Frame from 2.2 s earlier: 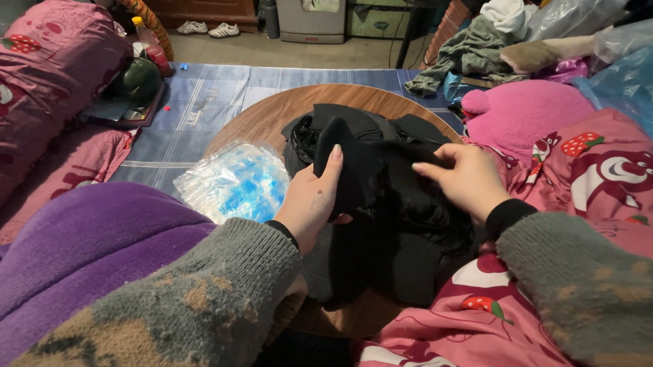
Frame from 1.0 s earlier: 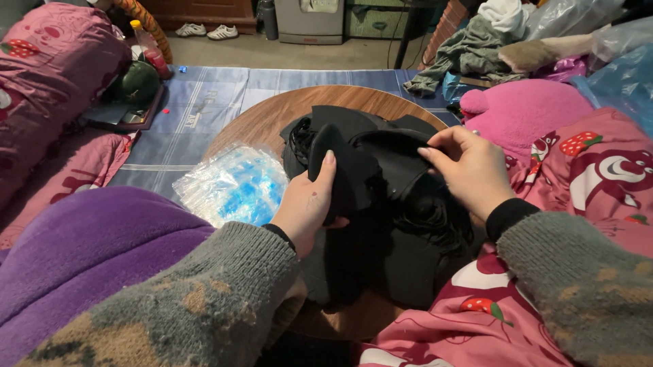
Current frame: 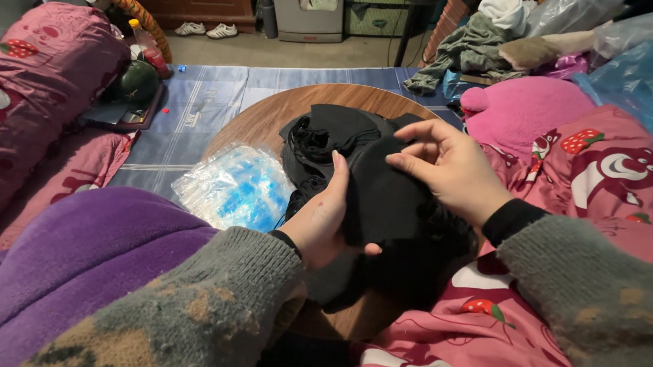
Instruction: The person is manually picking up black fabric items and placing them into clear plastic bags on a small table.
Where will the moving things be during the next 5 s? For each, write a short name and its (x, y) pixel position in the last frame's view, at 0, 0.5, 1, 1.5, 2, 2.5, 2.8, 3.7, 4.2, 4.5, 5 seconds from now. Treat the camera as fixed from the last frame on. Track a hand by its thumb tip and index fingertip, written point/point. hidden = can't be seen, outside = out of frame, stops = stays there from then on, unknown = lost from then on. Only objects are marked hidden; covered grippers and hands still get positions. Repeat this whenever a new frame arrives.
stack of black fabric pads: (365, 194) (372, 193) (372, 191) (370, 193) (338, 161) (333, 163) (334, 168) (331, 170) (352, 183) (365, 189) (371, 190)
black fabric pad: hidden hidden hidden hidden hidden (407, 172) (407, 172) (415, 137) (389, 173) (377, 186) (379, 188)
left hand: (348, 144)/(388, 184) (383, 174)/(387, 197) (383, 192)/(376, 212) (377, 187)/(371, 212) (334, 132)/(338, 163) (328, 138)/(335, 164) (332, 139)/(340, 166) (324, 144)/(332, 169) (334, 135)/(371, 169) (322, 141)/(379, 170) (374, 162)/(388, 187)
right hand: (392, 159)/(398, 132) (385, 155)/(393, 131) (369, 177)/(360, 132) (369, 186)/(356, 148) (402, 178)/(395, 136) (409, 171)/(434, 159) (410, 190)/(435, 164) (433, 120)/(442, 120) (403, 143)/(403, 130) (388, 155)/(391, 149) (384, 158)/(390, 153)

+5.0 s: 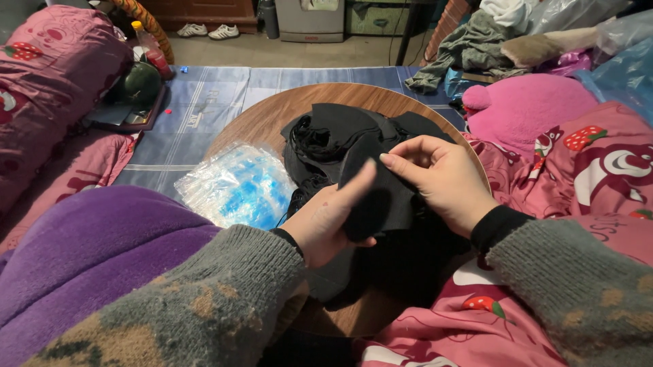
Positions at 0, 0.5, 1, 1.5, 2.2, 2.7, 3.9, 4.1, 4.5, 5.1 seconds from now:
stack of black fabric pads: (371, 189) (371, 188) (371, 183) (372, 192) (341, 165) (337, 166) (342, 167) (340, 168) (346, 174) (365, 181)
black fabric pad: hidden hidden hidden hidden (412, 173) (412, 173) (414, 166) (424, 147) (404, 141) (379, 177)
left hand: (375, 161)/(389, 186) (386, 175)/(384, 195) (385, 188)/(376, 206) (378, 184)/(368, 214) (332, 140)/(344, 170) (330, 142)/(342, 169) (337, 145)/(347, 168) (336, 144)/(346, 168) (352, 143)/(368, 174) (335, 130)/(385, 163)
right hand: (385, 157)/(390, 152) (385, 157)/(391, 151) (376, 167)/(381, 122) (373, 180)/(357, 142) (404, 183)/(407, 153) (417, 190)/(442, 159) (410, 162)/(422, 153) (444, 114)/(444, 119) (422, 116)/(420, 114) (392, 149)/(398, 144)

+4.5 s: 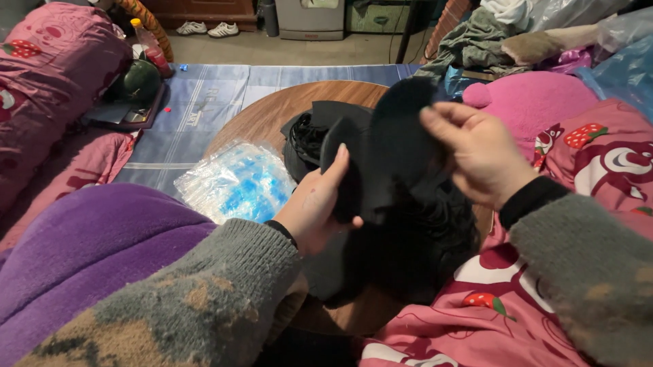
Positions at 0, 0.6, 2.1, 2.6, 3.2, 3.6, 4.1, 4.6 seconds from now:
stack of black fabric pads: (345, 171) (364, 178) (372, 187) (347, 153) (346, 158) (330, 171) stops
black fabric pad: (403, 138) (378, 175) hidden hidden hidden hidden hidden hidden
left hand: (351, 140)/(367, 171) (333, 127)/(383, 160) (380, 180)/(370, 207) (335, 118)/(348, 158) (322, 140)/(349, 160) (310, 140)/(330, 169) (322, 136)/(327, 167) (317, 139)/(323, 172)
right hand: (421, 113)/(419, 111) (390, 146)/(397, 141) (365, 178)/(352, 143) (405, 155)/(405, 137) (421, 129)/(421, 122) (415, 176)/(434, 160) (418, 191)/(439, 167) (421, 178)/(431, 164)

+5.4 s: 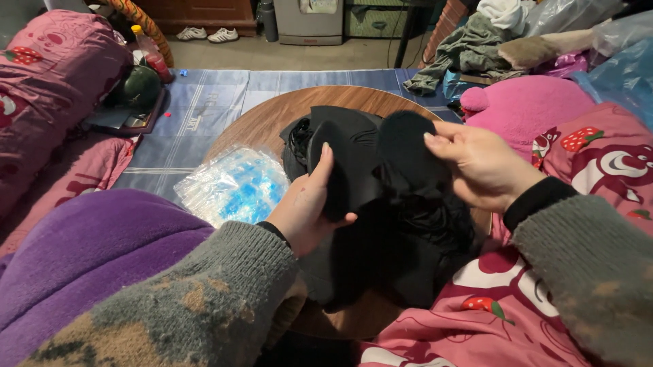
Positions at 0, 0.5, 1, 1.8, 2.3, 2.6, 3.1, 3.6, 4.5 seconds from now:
stack of black fabric pads: (339, 173) (369, 191) (373, 189) (371, 189) (368, 177) (342, 158) (379, 193) (386, 177) (386, 183)
black fabric pad: (410, 153) (381, 185) (381, 187) hidden hidden hidden hidden hidden hidden
left hand: (335, 136)/(346, 172) (343, 137)/(387, 174) (389, 181)/(390, 198) (381, 196)/(369, 208) (373, 173)/(366, 205) (340, 126)/(343, 159) (388, 189)/(375, 215) (301, 181)/(287, 206) (266, 228)/(255, 227)
right hand: (420, 134)/(411, 126) (387, 151)/(395, 144) (388, 154)/(392, 139) (368, 174)/(357, 154) (369, 195)/(376, 122) (402, 176)/(398, 151) (382, 174)/(375, 170) (396, 146)/(394, 159) (391, 154)/(390, 163)

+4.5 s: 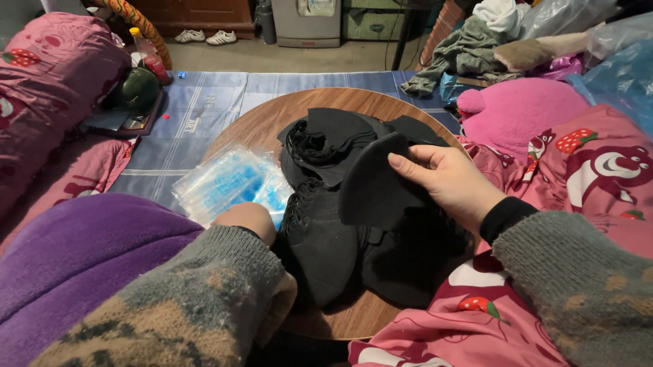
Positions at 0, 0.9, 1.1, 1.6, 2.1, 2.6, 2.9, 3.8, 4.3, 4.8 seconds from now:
stack of black fabric pads: (381, 183) (382, 184) (381, 186) (371, 196) (388, 197) (390, 191) (390, 191) (392, 186) (391, 190) (392, 194)
clear plastic bag: (227, 186) (249, 138) (283, 148) (321, 170) (337, 182) (331, 189) (327, 195) (348, 148) (345, 152) (341, 158)
clear plastic bag: hidden hidden hidden hidden hidden (266, 189) (239, 180) (227, 188) stops
left hand: (262, 229)/(251, 228) (240, 148)/(229, 153) (281, 149)/(270, 150) (354, 195)/(348, 186) (332, 226)/(317, 161) (257, 214)/(253, 205) (209, 184)/(201, 179) (309, 145)/(313, 140) (306, 142)/(299, 108) (297, 129)/(296, 119)
right hand: (385, 154)/(384, 163) (388, 155)/(387, 163) (385, 159)/(382, 166) (387, 161)/(371, 166) (385, 168)/(376, 181) (389, 160)/(380, 175) (388, 157)/(378, 172) (396, 145)/(391, 157) (389, 151)/(389, 165) (387, 155)/(392, 170)

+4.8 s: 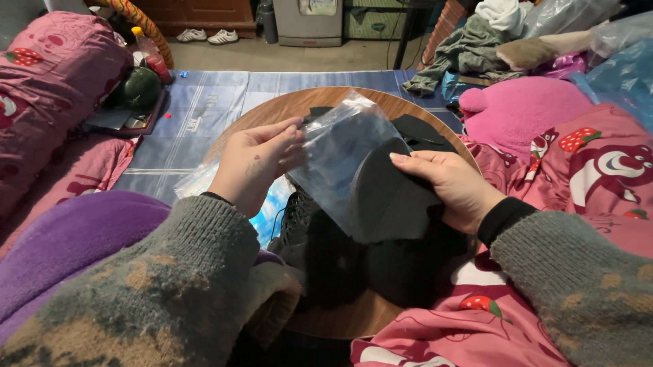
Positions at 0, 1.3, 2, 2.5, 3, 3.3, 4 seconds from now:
stack of black fabric pads: (396, 194) (394, 196) (398, 195) (368, 192) (370, 197) (372, 191) (389, 174)
clear plastic bag: (345, 158) (342, 169) (341, 140) (370, 141) (352, 151) (352, 140) (351, 121)
left hand: (300, 128)/(300, 119) (290, 121)/(306, 138) (283, 114)/(303, 111) (352, 156)/(361, 150) (357, 162)/(369, 151) (353, 159)/(362, 132) (377, 186)/(391, 148)
right hand: (391, 155)/(396, 170) (389, 160)/(396, 174) (394, 167)/(399, 178) (369, 191)/(368, 178) (372, 198)/(374, 190) (374, 181)/(375, 184) (405, 139)/(393, 151)

